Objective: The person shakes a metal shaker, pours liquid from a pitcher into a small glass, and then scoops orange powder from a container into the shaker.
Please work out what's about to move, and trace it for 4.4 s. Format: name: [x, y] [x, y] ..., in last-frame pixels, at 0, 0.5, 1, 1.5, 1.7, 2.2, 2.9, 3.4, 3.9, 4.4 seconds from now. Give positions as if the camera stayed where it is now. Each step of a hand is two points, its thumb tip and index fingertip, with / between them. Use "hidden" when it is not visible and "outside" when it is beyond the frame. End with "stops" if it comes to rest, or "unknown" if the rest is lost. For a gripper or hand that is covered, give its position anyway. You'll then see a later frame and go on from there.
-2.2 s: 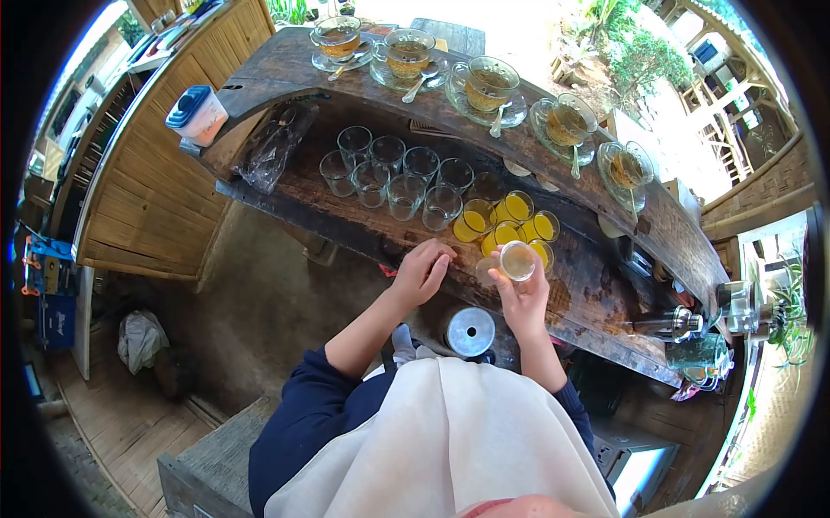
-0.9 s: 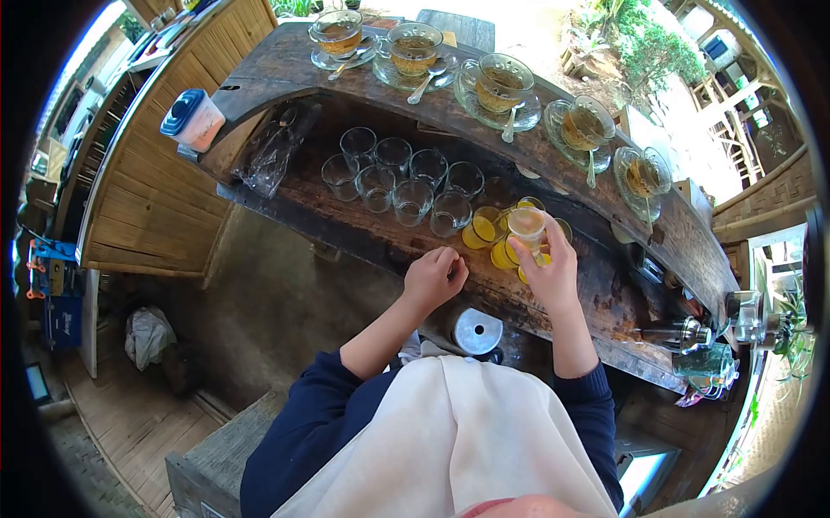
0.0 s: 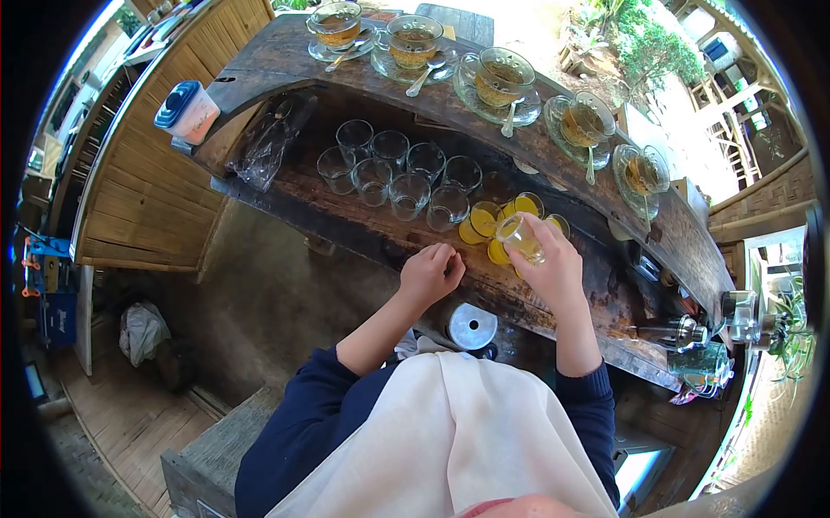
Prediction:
clear plastic jigger: [520, 237] [519, 233] [499, 267] [508, 290] [523, 296] [575, 298] [612, 314] [634, 340] [647, 355] [659, 361]
left hand: [457, 258]/[450, 259] [456, 260]/[451, 259] [458, 260]/[453, 261] [457, 260]/[453, 261] [458, 260]/[453, 260] [461, 257]/[454, 259] [527, 307]/[524, 309] [573, 331]/[572, 331] [585, 329]/[585, 329] [584, 333]/[583, 333]
right hand: [513, 250]/[524, 215] [513, 253]/[521, 214] [482, 284]/[493, 248] [492, 298]/[511, 277] [510, 302]/[529, 283] [564, 300]/[583, 286] [605, 318]/[620, 307] [629, 342]/[643, 335] [643, 357]/[655, 351] [657, 361]/[666, 359]

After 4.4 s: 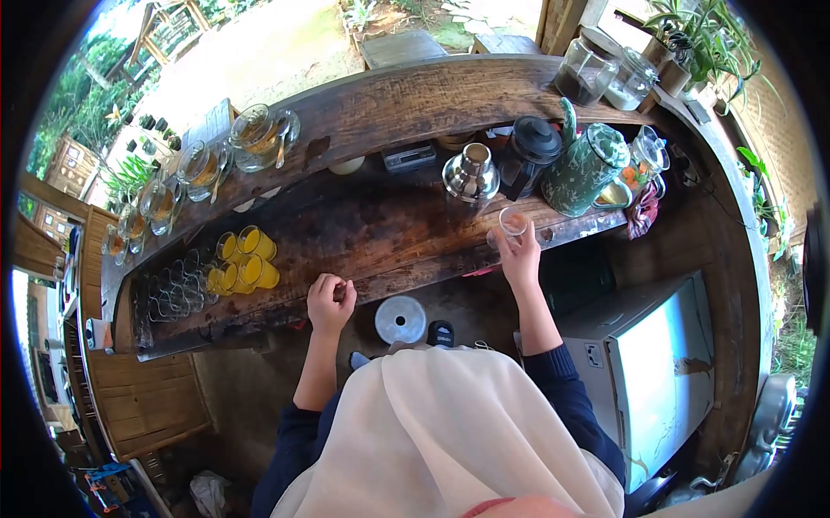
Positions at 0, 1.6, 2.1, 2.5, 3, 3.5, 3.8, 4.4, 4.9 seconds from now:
clear plastic jigger: [508, 227] [545, 195] stops
steel shaker cup: [464, 197] [464, 197] [464, 197] [465, 185] [435, 210] [312, 308] [258, 327] [197, 355] [195, 361]
steel shaker lid: [472, 168] [472, 168] [472, 168] [472, 164] [437, 197] [275, 308] [211, 326] [152, 352] [151, 361]
left hand: [349, 285]/[343, 287] [337, 284]/[334, 290] [337, 284]/[334, 289] [336, 285]/[334, 289] [342, 290]/[337, 293] [314, 342]/[286, 283] [259, 358]/[226, 305] [192, 380]/[162, 337] [189, 385]/[159, 344]
right hand: [496, 231]/[512, 216] [542, 215]/[564, 206] [487, 192]/[512, 161] [451, 175]/[470, 151] [419, 210]/[427, 180] [272, 328]/[261, 295] [211, 339]/[201, 305] [150, 363]/[146, 342] [151, 370]/[143, 353]

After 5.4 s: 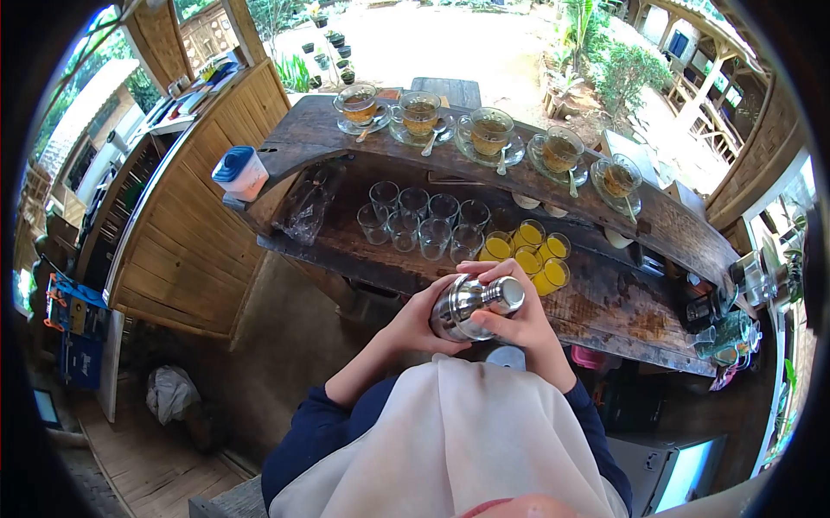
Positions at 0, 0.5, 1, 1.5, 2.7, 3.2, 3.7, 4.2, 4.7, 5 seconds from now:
steel shaker cup: [453, 315] [480, 314] [476, 312] [474, 310] [476, 299] [478, 294] [498, 292] [484, 338] [491, 340] [492, 339]
steel shaker lid: [490, 299] [520, 293] [515, 283] [514, 280] [520, 276] [524, 271] [546, 261] [526, 311] [536, 317] [538, 317]
left hand: [465, 348]/[462, 274] [488, 346]/[491, 275] [482, 346]/[488, 278] [478, 344]/[485, 276] [484, 330]/[483, 259] [493, 323]/[482, 252] [510, 325]/[496, 248] [491, 372]/[493, 292] [493, 373]/[498, 301] [497, 371]/[502, 299]
right hand: [474, 317]/[485, 280] [503, 299]/[511, 279] [503, 278]/[512, 266] [504, 276]/[515, 262] [512, 267]/[515, 256] [521, 266]/[523, 250] [541, 259]/[539, 243] [525, 313]/[512, 296] [534, 321]/[523, 305] [536, 317]/[529, 301]

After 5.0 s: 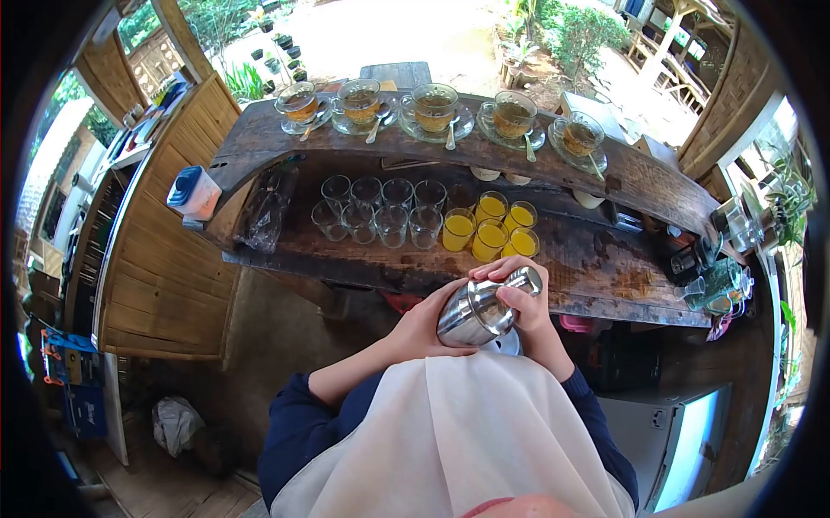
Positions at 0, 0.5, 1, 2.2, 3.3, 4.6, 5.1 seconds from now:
steel shaker cup: [463, 321] [454, 318] [457, 316] [514, 321] [544, 345] [547, 356] [538, 346]
steel shaker lid: [507, 293] [492, 284] [502, 297] [559, 289] [586, 314] [600, 329] [601, 325]
left hand: [472, 355]/[466, 279] [465, 353]/[456, 279] [468, 351]/[463, 271] [524, 355]/[515, 282] [551, 383]/[539, 310] [551, 394]/[546, 313] [537, 388]/[538, 307]
right hand: [501, 293]/[493, 278] [482, 286]/[475, 269] [499, 303]/[510, 271] [562, 288]/[543, 268] [584, 307]/[570, 297] [603, 319]/[590, 306] [609, 310]/[601, 297]

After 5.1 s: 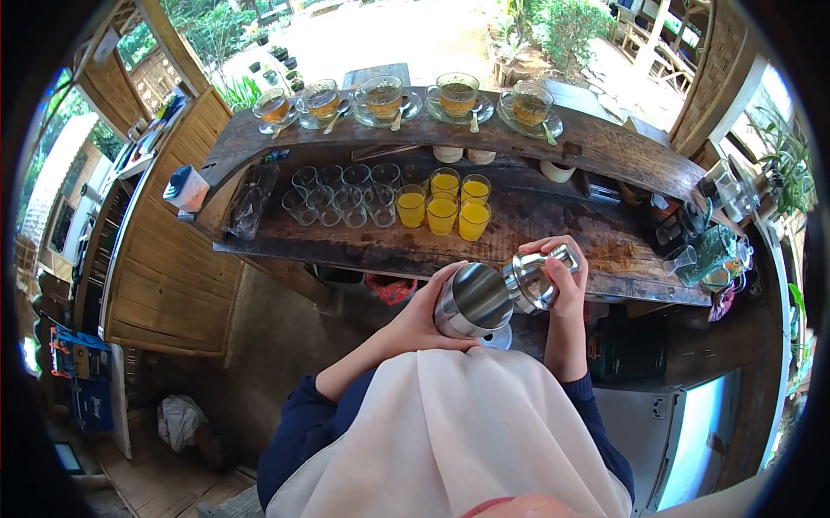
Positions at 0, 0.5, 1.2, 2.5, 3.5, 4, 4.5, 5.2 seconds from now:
steel shaker cup: [469, 302] [440, 272] [419, 250] [417, 236] [422, 237] [424, 239] [420, 238] [417, 239]
steel shaker lid: [537, 276] [518, 266] [507, 252] stops
left hand: [474, 349]/[467, 262] [446, 303]/[426, 245] [441, 274]/[410, 231] [434, 262]/[404, 226] [431, 267]/[405, 223] [428, 269]/[406, 221] [412, 280]/[397, 226] [370, 279]/[347, 227]
right hand: [548, 261]/[541, 249] [515, 255]/[522, 248] [496, 246]/[509, 238] [399, 260]/[432, 212] [398, 262]/[445, 211] [401, 263]/[447, 213] [399, 265]/[454, 213] [386, 274]/[442, 225]

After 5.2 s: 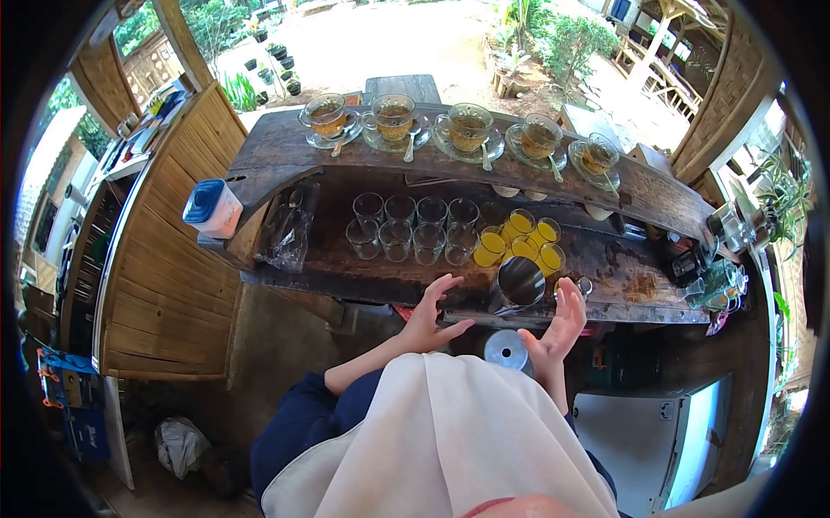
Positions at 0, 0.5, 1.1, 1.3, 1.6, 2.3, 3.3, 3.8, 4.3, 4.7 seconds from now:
left hand: [467, 327]/[448, 275] [437, 313]/[420, 270] [391, 307]/[367, 269] [380, 308]/[352, 272] [361, 310]/[333, 276] [324, 303]/[297, 273] [277, 301]/[254, 276] unknown
right hand: [513, 332]/[573, 290] [468, 332]/[522, 283] [409, 327]/[434, 269] [388, 326]/[407, 267] [363, 322]/[372, 265] [320, 314]/[316, 259] [263, 292]/[251, 254] [253, 268]/[243, 241] [265, 252]/[252, 234] [282, 246]/[270, 230]

